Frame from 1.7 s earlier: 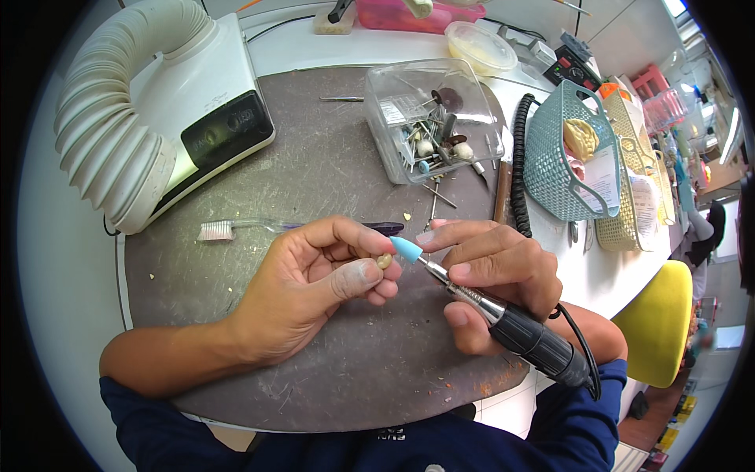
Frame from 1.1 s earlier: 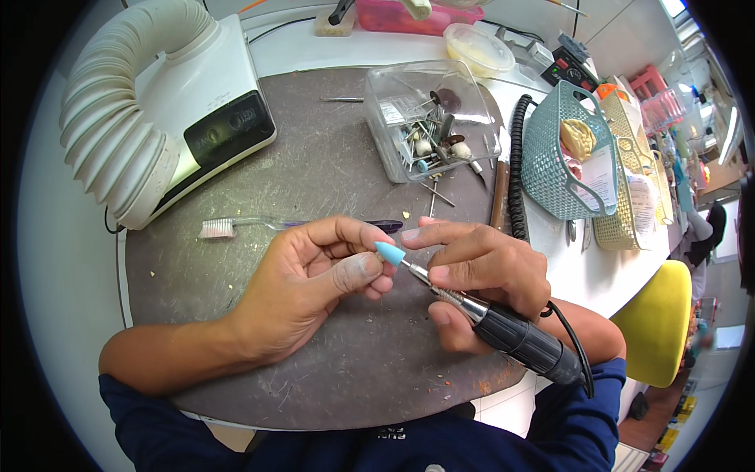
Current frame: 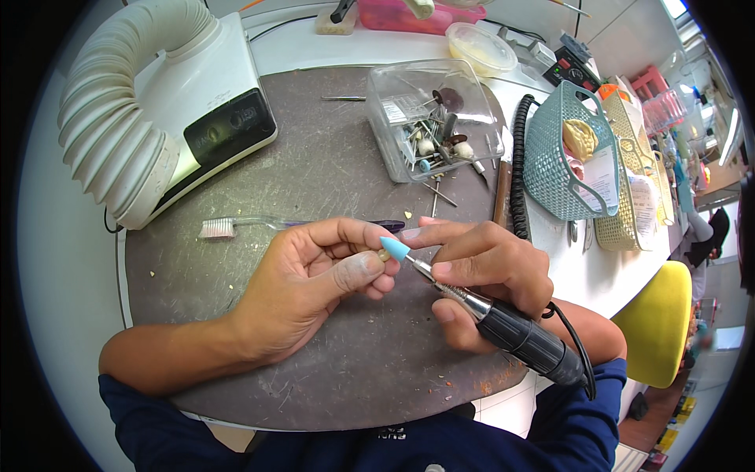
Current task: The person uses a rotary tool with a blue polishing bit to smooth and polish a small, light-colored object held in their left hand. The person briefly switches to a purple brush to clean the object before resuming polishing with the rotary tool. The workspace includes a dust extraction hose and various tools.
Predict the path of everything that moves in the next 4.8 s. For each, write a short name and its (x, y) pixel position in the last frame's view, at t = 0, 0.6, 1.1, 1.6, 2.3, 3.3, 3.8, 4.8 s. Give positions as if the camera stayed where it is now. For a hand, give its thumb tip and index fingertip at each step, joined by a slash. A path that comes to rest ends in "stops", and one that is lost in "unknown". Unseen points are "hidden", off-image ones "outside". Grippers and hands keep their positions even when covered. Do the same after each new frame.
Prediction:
black and silver rotary handpiece: (506, 327) (522, 290) (523, 290) (532, 283) (564, 384) (560, 371) (526, 327) (508, 348)
blue cone polishing bit: (395, 248) (417, 221) (420, 220) (425, 192) outside (678, 327) (577, 220) (491, 200)
small ivory dental crown: (383, 255) (380, 264) (382, 265) (391, 274) (377, 284) stops
left hand: (378, 261)/(388, 241) (372, 267)/(377, 251) (371, 267)/(381, 255) (383, 287)/(392, 268) (469, 405)/(526, 407) (505, 401)/(525, 357) (511, 385)/(521, 331) (502, 402)/(501, 350)
right hand: (432, 302)/(440, 269) (454, 279)/(465, 233) (457, 281)/(468, 236) (472, 244)/(473, 223) (547, 415)/(563, 349) (546, 417)/(550, 334) (518, 351)/(536, 318) (506, 212)/(538, 216)

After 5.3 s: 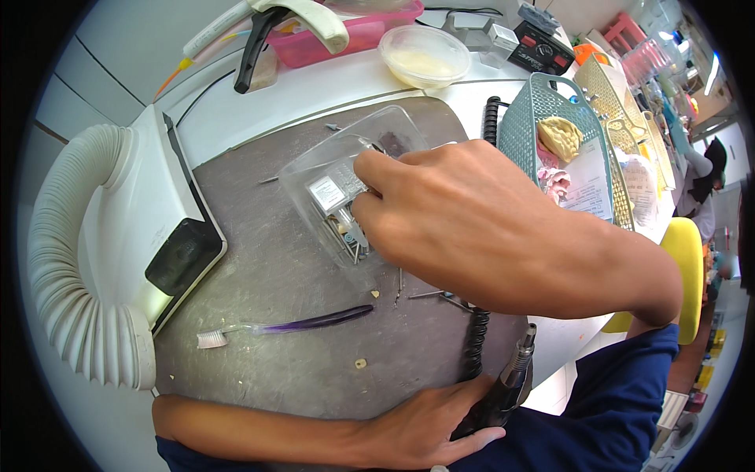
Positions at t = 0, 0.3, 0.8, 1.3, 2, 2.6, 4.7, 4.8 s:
black and silver rotary handpiece: (507, 389) (509, 385) (505, 367) (497, 365) (499, 366) (499, 366) (577, 377) (605, 372)
white buffing wheel bit: (405, 228) (433, 236) (501, 255) (544, 274) (545, 269) (533, 288) (705, 305) (729, 305)
left hand: (494, 437)/(489, 383) (507, 434)/(501, 383) (502, 418)/(497, 379) (499, 412)/(502, 367) (499, 412)/(494, 376) (500, 413)/(499, 372) (482, 416)/(504, 378) (473, 415)/(497, 383)
right hand: (415, 227)/(415, 212) (408, 212)/(405, 198) (499, 262)/(474, 235) (550, 274)/(527, 238) (547, 274)/(525, 238) (548, 276)/(518, 247) (619, 347)/(570, 348) (662, 331)/(607, 341)

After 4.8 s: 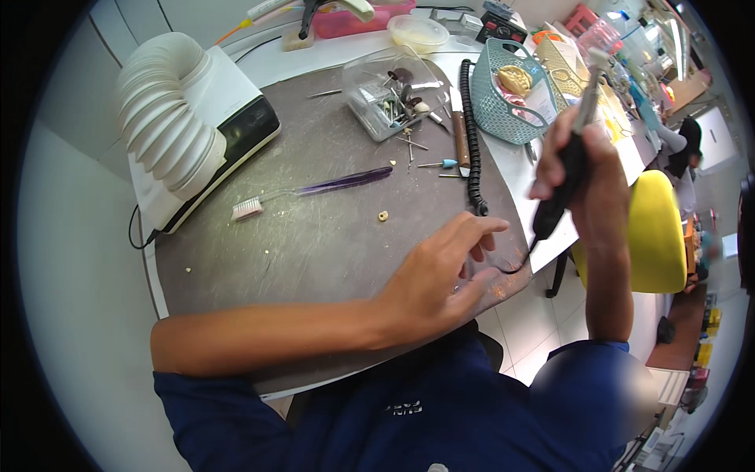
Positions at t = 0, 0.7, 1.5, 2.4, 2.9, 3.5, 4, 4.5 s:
black and silver rotary handpiece: (571, 165) (403, 124) (421, 179) (417, 185) (415, 188) (415, 180) (415, 188) (413, 187)
small ivory dental crown: (383, 216) (380, 200) (375, 180) hidden hidden (381, 190) hidden hidden
white buffing wheel bit: (598, 59) (341, 111) (390, 181) (383, 191) (383, 195) (382, 183) (383, 196) (381, 194)
left hand: (486, 270)/(499, 225) (390, 194)/(393, 182) (373, 184)/(363, 177) (380, 194)/(364, 189) stops
right hand: (591, 119)/(558, 138) (400, 140)/(412, 119) (392, 220)/(436, 178) (386, 225)/(431, 188) (386, 226)/(433, 187) (388, 225)/(436, 185) (390, 230)/(433, 186) (387, 229)/(429, 185)

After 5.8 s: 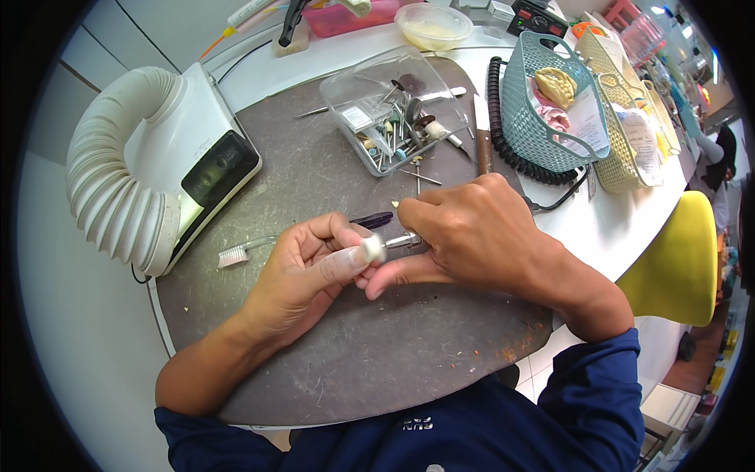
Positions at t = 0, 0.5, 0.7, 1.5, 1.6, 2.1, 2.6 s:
white buffing wheel bit: (373, 249) (372, 249) (371, 231) (373, 253) (372, 240) (373, 245) (375, 247)

